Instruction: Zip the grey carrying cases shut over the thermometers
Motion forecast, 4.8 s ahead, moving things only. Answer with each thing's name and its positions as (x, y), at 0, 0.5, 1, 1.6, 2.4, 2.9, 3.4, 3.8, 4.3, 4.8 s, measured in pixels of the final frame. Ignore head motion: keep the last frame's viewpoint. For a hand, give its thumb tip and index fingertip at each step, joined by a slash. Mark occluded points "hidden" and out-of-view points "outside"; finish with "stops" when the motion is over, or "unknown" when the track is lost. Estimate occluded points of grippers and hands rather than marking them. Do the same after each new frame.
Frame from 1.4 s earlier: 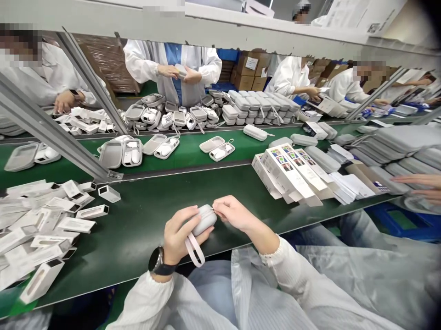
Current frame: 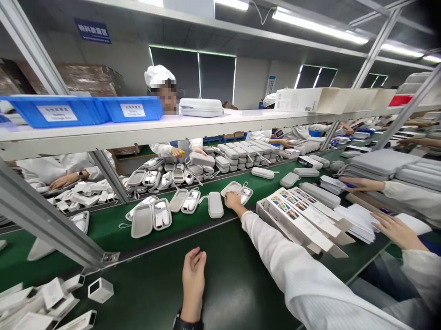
grey zip carrying case: (236, 192) (211, 250) outside outside outside outside (186, 215) (196, 223) stops
grey zip carrying case: (151, 217) (151, 217) (151, 217) (151, 217) (151, 217) (151, 217) (209, 196) (207, 220) (192, 266) (190, 279)
left hand: (204, 252)/(198, 250) (205, 240)/(220, 240) (160, 297)/(176, 271) (172, 319)/(190, 288) (194, 328)/(180, 303) outside (185, 212)/(176, 212) (198, 226)/(201, 222) (181, 265)/(185, 243) (176, 282)/(185, 262)
right hand: (220, 193)/(224, 190) (232, 263)/(226, 261) (234, 301)/(228, 282) (208, 322)/(205, 326) (226, 302)/(235, 310) (221, 315)/(235, 323) (208, 211)/(209, 207) (221, 239)/(216, 238) (224, 273)/(218, 271) (213, 294)/(211, 306)

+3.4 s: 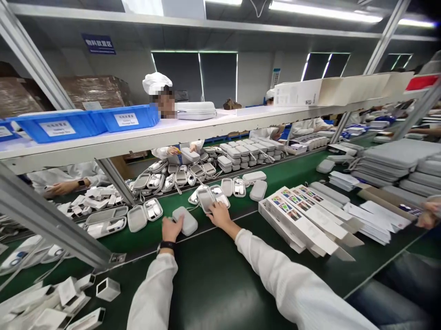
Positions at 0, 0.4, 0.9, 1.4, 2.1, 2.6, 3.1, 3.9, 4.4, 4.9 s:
grey zip carrying case: (185, 220) (191, 229) stops
grey zip carrying case: (208, 199) (203, 226) (187, 275) (185, 290) (175, 301) (195, 322) outside (195, 214) (208, 218) (208, 218)
grey zip carrying case: (220, 194) (220, 194) (220, 194) (220, 194) (220, 194) (220, 194) (220, 194) (228, 169) (176, 279) outside
left hand: (186, 216)/(177, 216) (197, 230)/(202, 225) (178, 270)/(183, 248) (174, 287)/(184, 266) (165, 299)/(164, 274) (205, 319)/(200, 288) unknown
right hand: (209, 214)/(210, 210) (219, 244)/(214, 243) (221, 278)/(217, 277) (210, 301)/(209, 312) (209, 302)/(215, 311) (226, 288)/(232, 296) (215, 275)/(221, 276) (231, 184)/(233, 185) (232, 280)/(230, 263) outside

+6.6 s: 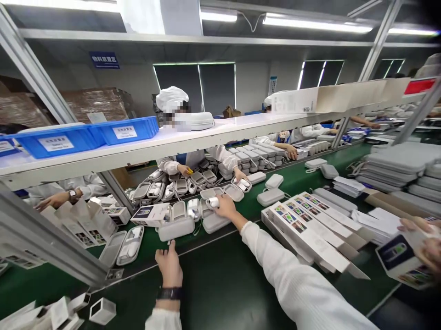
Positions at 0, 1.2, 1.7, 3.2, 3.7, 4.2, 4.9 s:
grey zip carrying case: (220, 195) outside (189, 324) (149, 242) (148, 241) (196, 235) (196, 235)
grey zip carrying case: hidden (223, 233) (223, 233) (239, 190) (241, 173) (204, 270) outside
right hand: (215, 207)/(217, 198) (229, 329)/(207, 302) (210, 326)/outside (236, 189)/(239, 187) (241, 177)/(245, 176) (219, 273)/(218, 268) outside

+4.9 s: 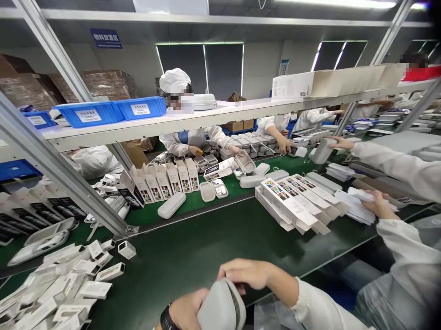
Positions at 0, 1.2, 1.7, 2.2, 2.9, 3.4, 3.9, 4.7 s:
grey zip carrying case: (222, 306) (211, 236) (209, 197) (269, 165) stops
grey zip carrying case: (214, 190) (214, 190) (236, 180) (233, 176) (191, 313) (183, 328) (186, 244) (178, 252)
left hand: outside/(226, 306) (201, 228)/(209, 229) (206, 195)/(206, 194) (222, 193)/(223, 195) (186, 302)/(210, 278) (175, 322)/(200, 294) (180, 243)/(192, 236) (170, 251)/(177, 237)
right hand: (223, 271)/(220, 284) (224, 268)/(223, 269) (293, 211)/(282, 205) (242, 178)/(240, 182) (218, 260)/(212, 266) (208, 263)/(205, 260) (206, 256)/(205, 265) (203, 260)/(203, 272)

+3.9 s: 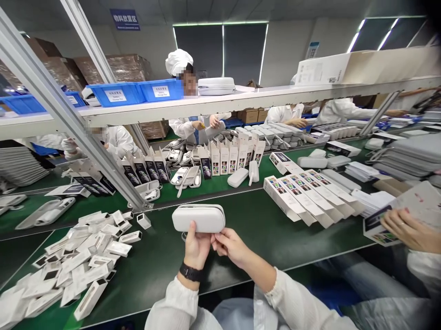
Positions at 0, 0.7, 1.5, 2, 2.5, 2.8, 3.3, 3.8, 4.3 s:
grey zip carrying case: (198, 218) (192, 222) (218, 245) (223, 209) (255, 168) stops
grey zip carrying case: (186, 177) (186, 177) (186, 177) (186, 177) (222, 163) (222, 169) (216, 237) (211, 220) (191, 222)
left hand: (191, 220)/(201, 216) (182, 225)/(188, 215) (220, 259)/(219, 234) (227, 205)/(226, 202) (217, 168)/(214, 168) (210, 179)/(209, 177) (215, 240)/(215, 230) unknown
right hand: (214, 234)/(212, 242) (211, 237)/(210, 247) (232, 224)/(238, 227) (228, 203)/(229, 195) (242, 190)/(246, 188) (244, 192)/(232, 195) (225, 230)/(217, 227) (220, 244)/(217, 251) (218, 238)/(219, 251)

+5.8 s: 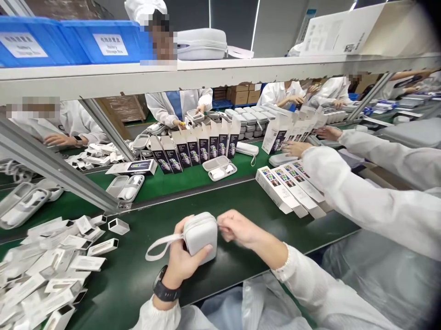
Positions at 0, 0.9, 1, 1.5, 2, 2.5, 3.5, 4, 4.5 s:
grey zip carrying case: (201, 237) (188, 176) (187, 177) (193, 184) stops
grey zip carrying case: (220, 168) (231, 162) (233, 160) (209, 201) (186, 233) (186, 262) (152, 180) (153, 176) (153, 176)
grey zip carrying case: (125, 188) (125, 188) (125, 188) (125, 188) (125, 188) (125, 188) (184, 176) (179, 186) (180, 217)
left hand: (207, 245)/(194, 217) (190, 170)/(181, 168) (185, 169)/(178, 168) (201, 193)/(213, 192) (186, 231)/(191, 210) (201, 259)/(192, 235) (153, 174)/(152, 176) (172, 188)/(186, 189) (172, 227)/(195, 214)
right hand: (220, 221)/(231, 226) (225, 174)/(227, 168) (227, 172)/(227, 168) (224, 214)/(217, 209) (207, 242)/(206, 248) (217, 243)/(228, 248) (185, 190)/(184, 182) (189, 187)/(190, 188) (200, 233)/(198, 240)

